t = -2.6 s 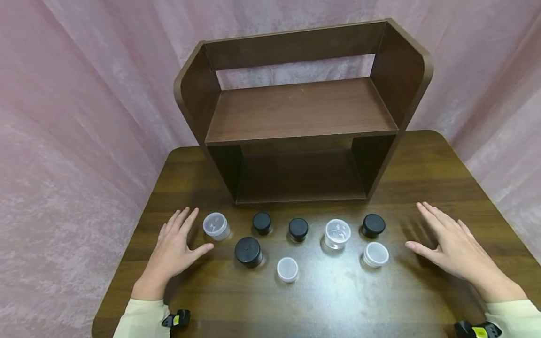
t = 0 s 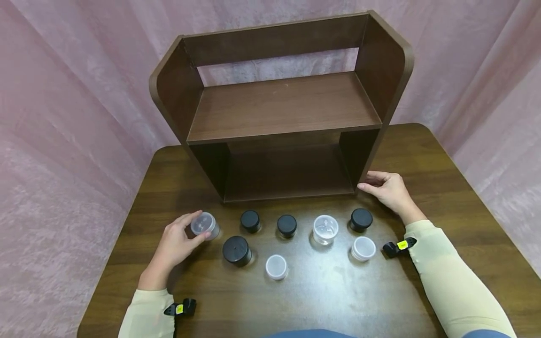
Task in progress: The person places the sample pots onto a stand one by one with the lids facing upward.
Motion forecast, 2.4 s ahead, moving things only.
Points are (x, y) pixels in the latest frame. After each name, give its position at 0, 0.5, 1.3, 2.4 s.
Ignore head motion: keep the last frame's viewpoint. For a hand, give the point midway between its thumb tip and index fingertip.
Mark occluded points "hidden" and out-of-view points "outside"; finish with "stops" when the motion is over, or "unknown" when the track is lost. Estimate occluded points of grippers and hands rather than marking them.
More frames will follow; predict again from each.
large clear plastic pot: (205, 225) (203, 226) (207, 218) (221, 141)
left hand: (204, 222) (202, 223) (206, 216) (219, 136)

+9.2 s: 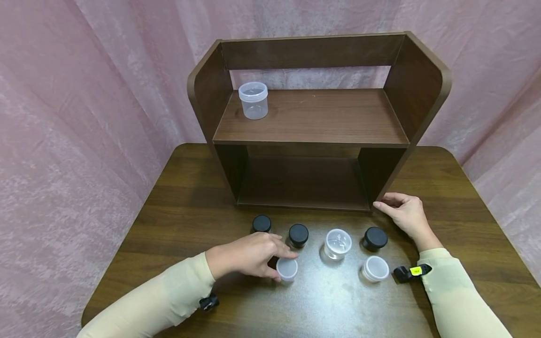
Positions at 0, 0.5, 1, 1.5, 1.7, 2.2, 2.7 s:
small clear plastic pot: (287, 269) (286, 247) (288, 227) (286, 211) (281, 204) (267, 173) (264, 145)
left hand: (287, 267) (285, 245) (287, 224) (282, 208) (278, 201) (265, 165) (260, 137)

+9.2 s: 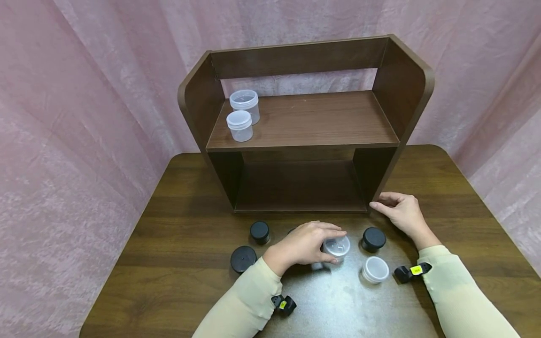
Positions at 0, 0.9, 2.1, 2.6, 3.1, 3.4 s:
large clear plastic pot: (336, 247) (336, 247) (335, 242) (326, 216) (315, 176) (309, 155)
left hand: (338, 247) (338, 246) (334, 237) (325, 210) (314, 170) (308, 149)

